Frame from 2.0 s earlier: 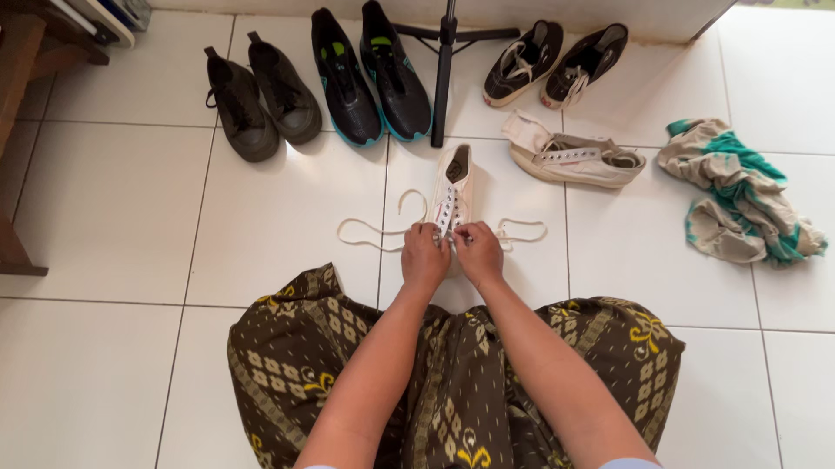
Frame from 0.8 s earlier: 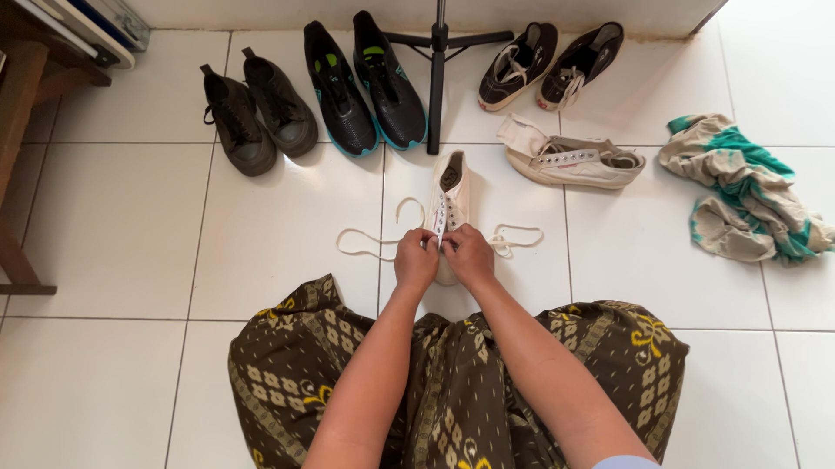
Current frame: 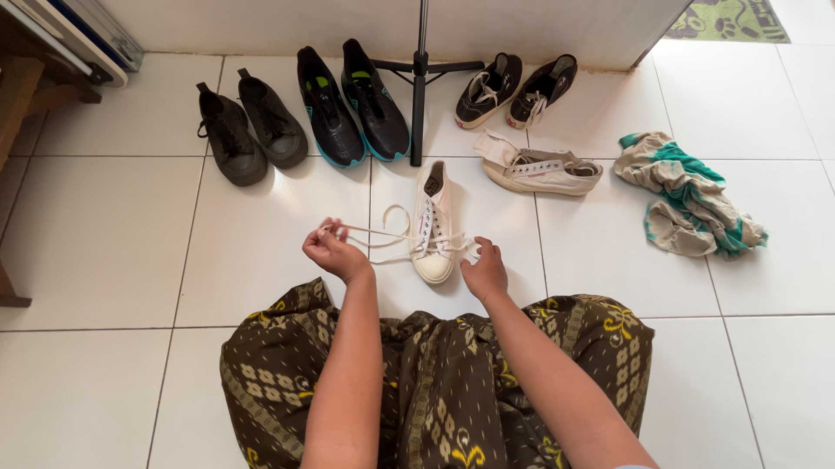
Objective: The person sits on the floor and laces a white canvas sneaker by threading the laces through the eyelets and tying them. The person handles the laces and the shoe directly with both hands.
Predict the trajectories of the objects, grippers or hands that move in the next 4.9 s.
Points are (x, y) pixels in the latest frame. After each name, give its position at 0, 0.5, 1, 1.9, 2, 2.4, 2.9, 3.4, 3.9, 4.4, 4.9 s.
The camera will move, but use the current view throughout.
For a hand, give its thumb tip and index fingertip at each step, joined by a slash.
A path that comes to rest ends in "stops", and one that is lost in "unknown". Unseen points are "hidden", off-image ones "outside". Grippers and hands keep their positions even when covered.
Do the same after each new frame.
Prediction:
white shoelace: (394, 237) (403, 244) (400, 242) (390, 248) (390, 248) (403, 235) (401, 237) (381, 241) stops
left hand: (320, 232)/(321, 230) (418, 247)/(412, 230) (365, 224)/(369, 224) (418, 245)/(416, 244) (415, 243)/(414, 241) (385, 229)/(384, 226) (382, 233)/(381, 228) (418, 247)/(419, 229) (421, 244)/(421, 240) (425, 243)/(425, 241) (421, 236)/(417, 249)
right hand: (463, 262)/(477, 239) (451, 259)/(467, 267) (437, 263)/(457, 275) (457, 248)/(459, 247) (455, 249)/(457, 245) (442, 257)/(450, 248) (452, 252)/(449, 242) (443, 249)/(443, 246) (444, 249)/(442, 238) (447, 251)/(442, 242) (445, 251)/(441, 246)

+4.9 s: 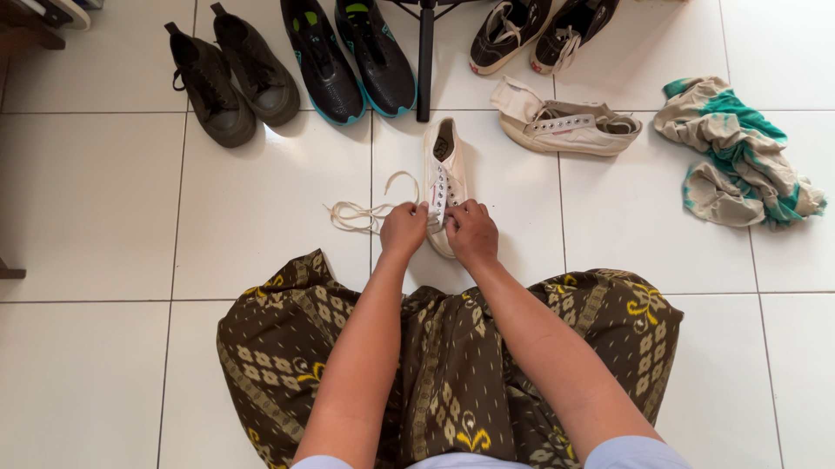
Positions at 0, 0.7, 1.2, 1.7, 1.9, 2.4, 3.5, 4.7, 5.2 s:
white shoelace: (377, 212) (378, 216) (377, 216) (375, 217) (376, 217) (376, 217) (375, 221) (396, 217) (392, 211)
left hand: (425, 203)/(421, 217) (429, 210)/(435, 229) (432, 211)/(427, 224) (429, 206)/(431, 227) (432, 212)/(435, 228) (427, 212)/(431, 230) (432, 212)/(428, 217) (369, 180)/(361, 167) (396, 215)/(391, 211)

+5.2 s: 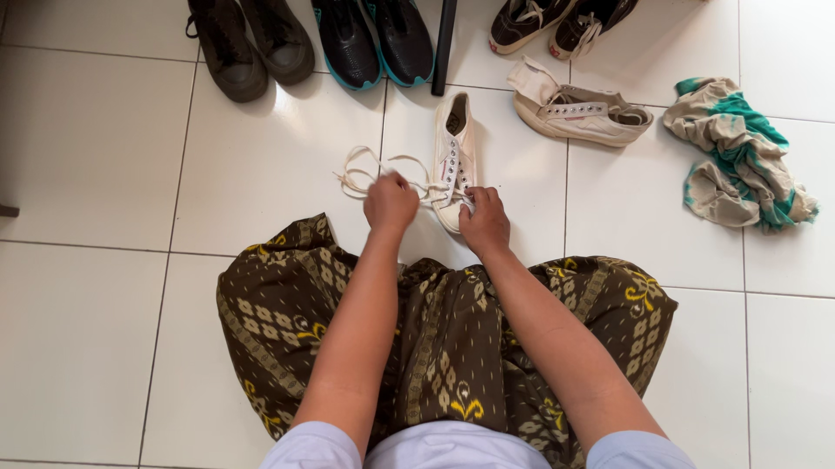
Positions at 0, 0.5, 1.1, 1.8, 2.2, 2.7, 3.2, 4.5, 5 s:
white shoelace: (402, 182) (405, 188) (419, 191) (422, 200) (419, 192) (421, 188) (405, 187) stops
left hand: (406, 187)/(401, 183) (416, 211)/(411, 206) (397, 173)/(396, 164) (466, 228)/(463, 222) (440, 195)/(435, 198) (441, 184)/(443, 179) (449, 184)/(448, 180) (460, 186)/(461, 185) (462, 184)/(464, 181)
right hand: (463, 208)/(468, 194) (463, 209)/(468, 194) (463, 211)/(467, 197) (485, 185)/(484, 180) (464, 198)/(467, 193) (477, 184)/(479, 181) (459, 187)/(475, 170) (479, 183)/(476, 174) (474, 186)/(474, 181)

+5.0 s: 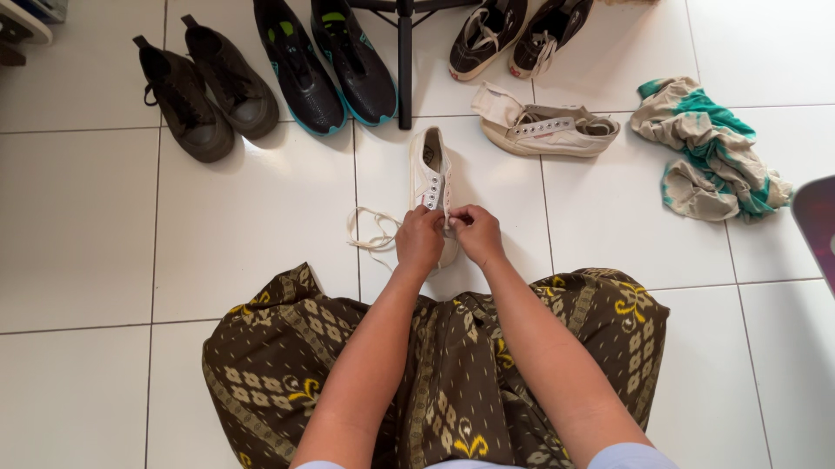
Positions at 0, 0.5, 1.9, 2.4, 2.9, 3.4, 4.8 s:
white canvas sneaker: (432, 193) (440, 193) (421, 210) (414, 209) stops
white shoelace: (389, 232) (447, 218) (435, 222) (441, 220) (439, 227) (436, 216) (435, 218)
left hand: (440, 221)/(442, 217) (434, 223)/(435, 213) (393, 243)/(388, 237) (402, 248)/(396, 240) (392, 247)/(396, 237) (382, 249)/(381, 242) (411, 249)/(385, 243)
right hand: (453, 220)/(453, 215) (520, 184)/(518, 187) (522, 198)/(523, 197) (570, 200)/(572, 195) (444, 221)/(444, 202) (494, 184)/(493, 182) (443, 217)/(445, 210)

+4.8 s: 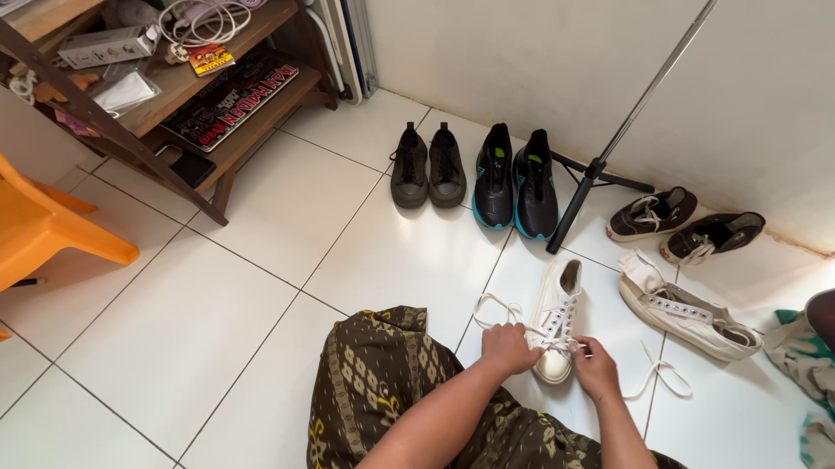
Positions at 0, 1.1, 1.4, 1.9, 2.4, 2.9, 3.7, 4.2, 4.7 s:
left hand: (542, 352)/(518, 337) (548, 361)/(524, 316) (534, 343)/(518, 328) (525, 343)/(546, 326) (525, 336)/(531, 321) (519, 329)/(513, 326) (535, 318)/(530, 314) (532, 306)/(517, 277) (554, 351)/(549, 331)
right hand: (575, 345)/(578, 341) (583, 342)/(581, 342) (590, 351)/(591, 347) (587, 353)/(587, 348) (598, 358)/(596, 354) (549, 353)/(561, 331) (661, 357)/(656, 348) (588, 357)/(597, 335) (580, 348)/(579, 347)

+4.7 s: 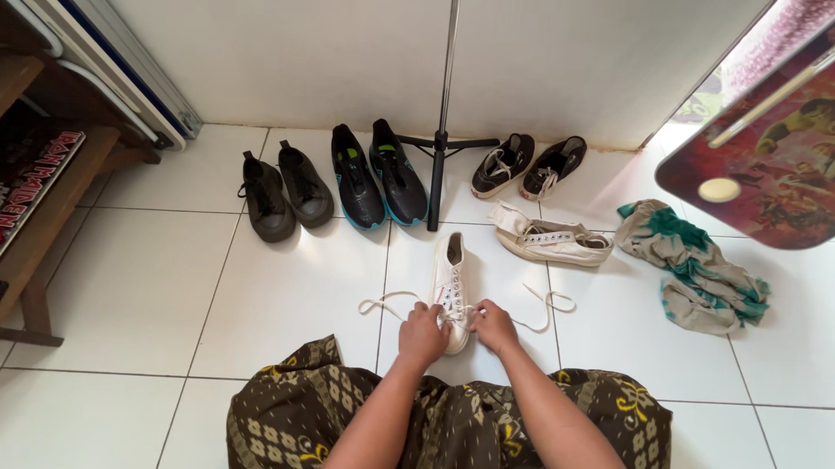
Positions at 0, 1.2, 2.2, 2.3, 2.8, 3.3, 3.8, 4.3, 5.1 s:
white shoelace: (462, 310) (471, 309) (478, 304) (476, 308) (481, 310) (481, 314) (467, 305) (466, 303) (484, 328)
left hand: (448, 327)/(440, 310) (442, 319)/(449, 303) (444, 321)/(449, 307) (444, 322)/(449, 306) (456, 329)/(461, 310) (458, 329)/(461, 311) (469, 315)/(469, 306) (466, 312)/(464, 311) (479, 342)/(481, 343)
right hand: (474, 312)/(474, 311) (486, 308)/(484, 308) (530, 287)/(528, 283) (532, 290)/(531, 285) (543, 295)/(546, 282) (548, 289)/(558, 282) (473, 300)/(474, 296) (471, 305)/(474, 298) (519, 287)/(522, 285)

